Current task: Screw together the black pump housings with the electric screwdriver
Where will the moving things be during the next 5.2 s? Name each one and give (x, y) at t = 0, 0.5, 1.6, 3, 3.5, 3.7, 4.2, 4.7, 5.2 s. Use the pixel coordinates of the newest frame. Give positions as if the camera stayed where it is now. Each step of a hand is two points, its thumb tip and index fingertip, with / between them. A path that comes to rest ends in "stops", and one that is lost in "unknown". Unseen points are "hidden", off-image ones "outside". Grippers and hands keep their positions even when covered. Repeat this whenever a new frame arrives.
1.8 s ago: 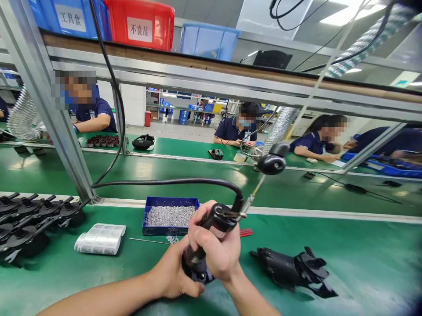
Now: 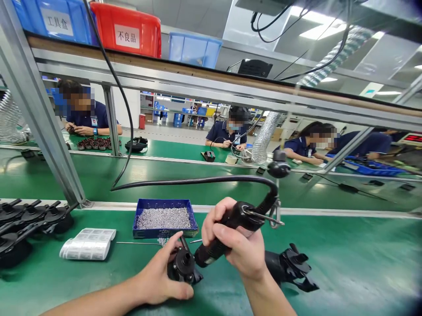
black electric screwdriver: (228, 233) (217, 240) (208, 239) (206, 232) (228, 227) (249, 227) (251, 224) (245, 223) (279, 223)
black pump housing: (183, 267) (184, 269) (182, 269) (190, 288) (189, 277) (195, 292) (216, 312) (210, 296) (197, 271)
left hand: (191, 297)/(184, 234) (192, 271)/(192, 238) (193, 271)/(190, 245) (201, 303)/(196, 260) (195, 313)/(187, 238) outside/(192, 240) outside/(198, 251) (213, 307)/(209, 271) (205, 294)/(192, 252)
right hand: (212, 224)/(216, 219) (207, 251)/(209, 238) (195, 237)/(200, 233) (189, 233)/(197, 230) (210, 215)/(217, 215) (238, 210)/(244, 211) (237, 206)/(245, 207) (230, 207)/(238, 206) (269, 206)/(277, 206)

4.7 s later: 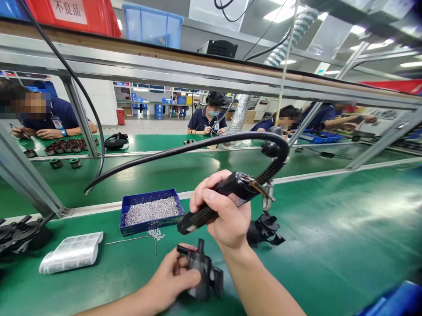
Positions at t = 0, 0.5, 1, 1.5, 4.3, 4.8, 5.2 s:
black electric screwdriver: (218, 202) (246, 196) (246, 198) (205, 211) hidden hidden (207, 216)
black pump housing: (201, 273) (188, 254) (182, 252) (177, 240) hidden hidden (249, 204)
black pump housing: hidden hidden hidden hidden outside (101, 280) (81, 266)
left hand: (204, 281)/(199, 251) (196, 272)/(182, 238) (180, 266)/(181, 244) (181, 254)/(180, 231) outside (113, 272)/(106, 276) (187, 270)/(169, 259)
right hand: (204, 189)/(211, 188) (238, 182)/(243, 181) (235, 183)/(241, 183) (193, 216)/(196, 205) unknown

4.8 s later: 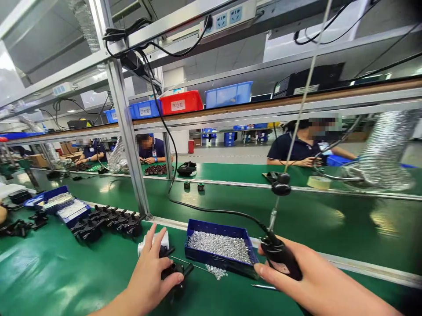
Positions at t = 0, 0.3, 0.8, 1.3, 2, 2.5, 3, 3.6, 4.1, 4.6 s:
black electric screwdriver: hidden (296, 273) (309, 256) (282, 263) (268, 265) (268, 266) (270, 264) (269, 264) (262, 263) (271, 275)
black pump housing: (171, 274) (162, 253) stops
black pump housing: hidden outside outside outside outside (250, 314) outside outside (252, 313) (243, 308)
left hand: (180, 276)/(174, 276) outside/(235, 307) (229, 281)/(228, 284) (231, 283)/(236, 291) outside (238, 315)/outside outside outside unknown

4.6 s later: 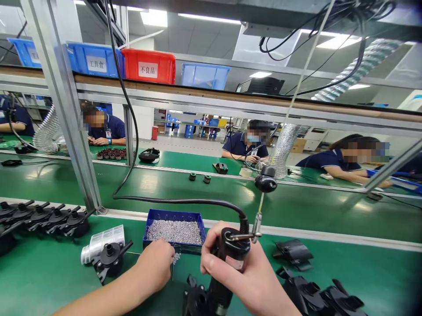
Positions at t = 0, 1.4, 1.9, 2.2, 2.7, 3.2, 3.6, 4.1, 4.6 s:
black electric screwdriver: (228, 268) (224, 267) (224, 271) (223, 264) (214, 256) (215, 258) (227, 255) (229, 255) (229, 251)
black pump housing: (197, 300) (197, 300) (202, 307) (206, 306) (207, 305) (207, 306) (208, 303) (208, 303) hidden
right hand: (203, 254)/(207, 251) (213, 246)/(219, 246) (207, 253)/(214, 252) (211, 244)/(218, 244) (199, 237)/(206, 238) (201, 242)/(205, 240) (214, 239)/(220, 236) (209, 243)/(213, 238) (211, 239)/(214, 235)

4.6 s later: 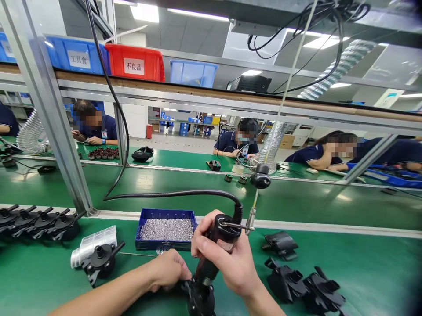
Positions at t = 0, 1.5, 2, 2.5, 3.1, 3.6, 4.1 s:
black electric screwdriver: (215, 248) (213, 262) (209, 249) (210, 246) (226, 257) (209, 254) (219, 250)
right hand: (198, 237)/(201, 233) (210, 280)/(208, 257) (195, 233)/(201, 232) (195, 232)/(200, 231) (204, 234)/(211, 239) (199, 239)/(203, 238) (207, 230)/(212, 232)

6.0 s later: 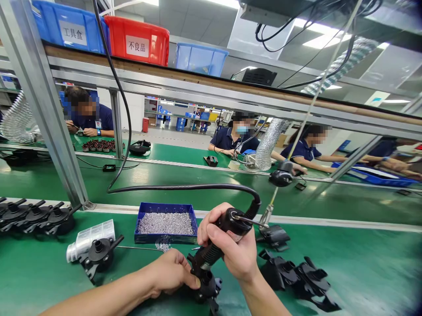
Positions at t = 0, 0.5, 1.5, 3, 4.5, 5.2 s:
black electric screwdriver: (219, 240) (215, 240) (217, 238) (229, 223) (236, 239) (237, 238)
black pump housing: (205, 286) hidden hidden (199, 266) (195, 265) (200, 281)
right hand: (207, 224)/(211, 223) (200, 225)/(204, 222) (200, 235)/(208, 230) (209, 220)/(214, 219) (218, 263)/(223, 251) (216, 232)/(223, 228)

